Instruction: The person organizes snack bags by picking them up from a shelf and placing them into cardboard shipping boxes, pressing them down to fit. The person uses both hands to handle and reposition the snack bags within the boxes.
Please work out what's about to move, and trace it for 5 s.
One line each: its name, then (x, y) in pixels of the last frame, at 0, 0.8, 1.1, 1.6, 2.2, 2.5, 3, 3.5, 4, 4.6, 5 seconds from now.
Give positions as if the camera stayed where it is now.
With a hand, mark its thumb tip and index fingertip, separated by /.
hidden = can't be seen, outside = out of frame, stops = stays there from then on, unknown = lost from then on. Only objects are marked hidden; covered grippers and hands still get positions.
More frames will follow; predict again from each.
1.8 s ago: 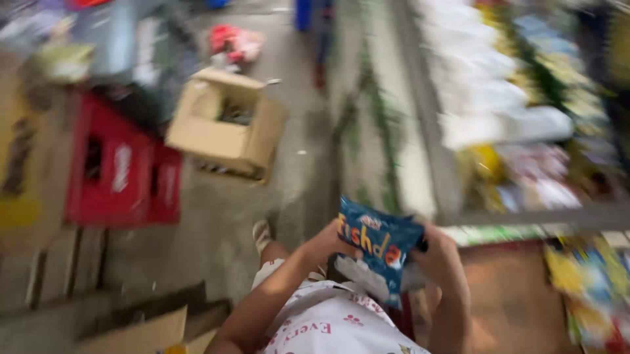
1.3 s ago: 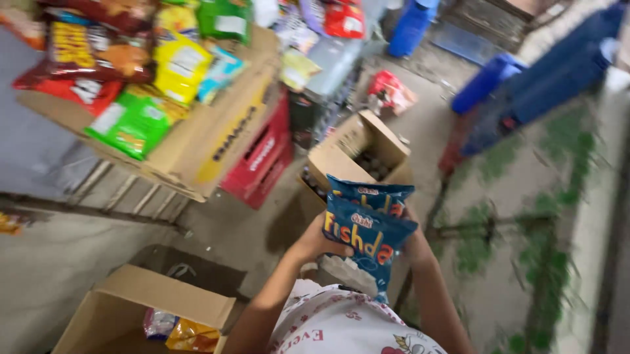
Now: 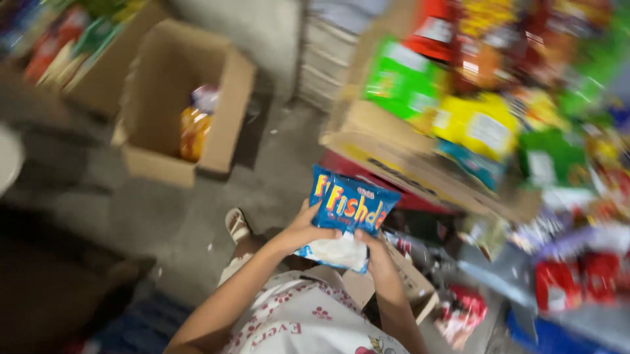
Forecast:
pair of blue Fishda snack bags: (345, 218) (69, 185) outside outside outside outside outside (124, 12) outside outside (19, 126)
left hand: (338, 239)/(333, 202) (67, 212)/(57, 181) outside outside outside outside outside (49, 61)/(51, 54) (18, 46)/(20, 34) outside outside/(42, 115)
right hand: (357, 234)/(355, 220) (101, 191)/(102, 168) (3, 176)/(17, 160) outside outside outside outside (131, 26)/(133, 18) outside outside outside/(29, 148)

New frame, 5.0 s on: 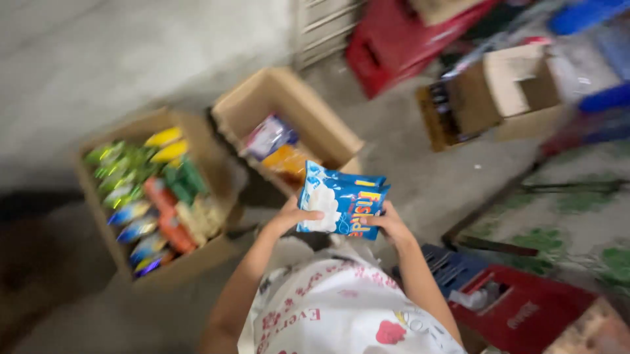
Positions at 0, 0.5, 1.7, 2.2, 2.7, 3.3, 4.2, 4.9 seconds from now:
pair of blue Fishda snack bags: (342, 202) (486, 154) outside outside hidden hidden hidden hidden
left hand: (322, 219)/(323, 196) (469, 175)/(466, 152) (628, 237)/(629, 247) (625, 228)/(618, 232) (599, 112)/(592, 115) outside outside outside
right hand: (363, 224)/(359, 206) (485, 209)/(490, 198) outside outside outside outside outside outside

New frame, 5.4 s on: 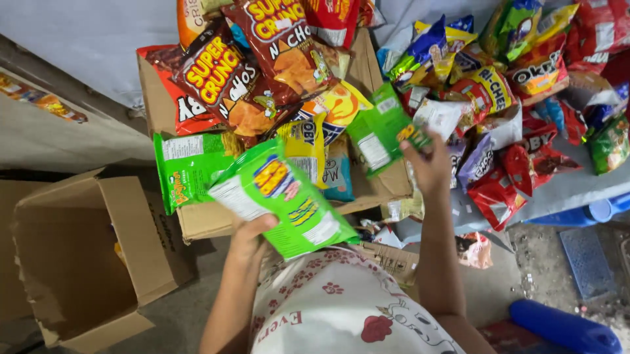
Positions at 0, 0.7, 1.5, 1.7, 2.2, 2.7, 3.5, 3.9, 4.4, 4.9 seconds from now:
bright green Super Crunch bag: (282, 200) (243, 222) (226, 218) (205, 212) (213, 215) (244, 203) (276, 193) (243, 187) (275, 189) (272, 208)
brown Super Crunch Nachos bag: (224, 81) (224, 81) (220, 85) (189, 127) (223, 109) stops
brown Super Crunch Nachos bag: (282, 41) (294, 37) (316, 43) stops
blue and metallic green snack bag: (418, 54) (418, 54) (418, 54) (418, 54) (418, 54) (437, 48) (379, 48) (296, 94) stops
left hand: (275, 220)/(266, 180) (238, 238)/(221, 198) (220, 233)/(205, 195) (194, 225)/(188, 200) (188, 226)/(202, 199) (219, 214)/(233, 183) (257, 207)/(267, 179) (229, 202)/(234, 172) (258, 203)/(267, 175) (252, 215)/(268, 195)
right hand: (403, 145)/(420, 133) (291, 91)/(285, 58) (247, 135)/(249, 72) (223, 157)/(210, 118) (270, 121)/(275, 80) (424, 73)/(416, 59) (406, 79)/(415, 79) (413, 151)/(412, 130) (375, 207)/(406, 175) (388, 225)/(428, 208)

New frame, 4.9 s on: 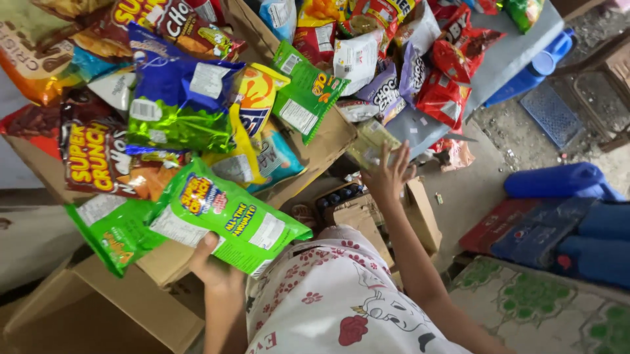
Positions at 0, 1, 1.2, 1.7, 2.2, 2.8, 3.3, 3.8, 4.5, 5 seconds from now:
bright green Super Crunch bag: (228, 218) outside outside hidden hidden hidden hidden hidden hidden hidden
white snack bag: (356, 61) (356, 61) (356, 61) (356, 61) (356, 61) (356, 61) (356, 61) (356, 61) (356, 61) (345, 49)
red and yellow Ri-Chee bag: (384, 12) (384, 12) (384, 12) (384, 12) (384, 12) (384, 12) (384, 12) (384, 12) (384, 12) outside
left hand: (209, 236)/(220, 208) outside outside (286, 284)/(282, 273) (477, 340)/(484, 333) (494, 261)/(488, 249) (518, 198)/(501, 183) (525, 139)/(512, 128) (453, 76)/(445, 69) (364, 48)/(313, 47)
right hand: (358, 174)/(385, 142) (200, 327)/(191, 310) (222, 326)/(217, 307) (334, 315)/(335, 294) (473, 348)/(473, 332) (527, 253)/(522, 242) (516, 188)/(505, 182) (533, 110)/(519, 103) (498, 57)/(488, 51) outside

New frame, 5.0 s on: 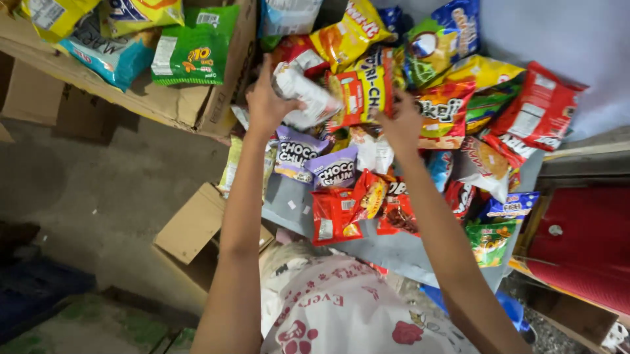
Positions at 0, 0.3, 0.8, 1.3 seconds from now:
white snack bag: (303, 95) (282, 155) (278, 176) (286, 179)
red and yellow Ri-Chee bag: (362, 90) (417, 116) (415, 161) (415, 161)
left hand: (305, 109)/(259, 53) (264, 147)/(258, 134) (272, 171)/(246, 159) (274, 183)/(239, 170)
right hand: (374, 112)/(396, 92) (447, 140)/(464, 117) (301, 112)/(301, 101) (348, 84)/(354, 70)

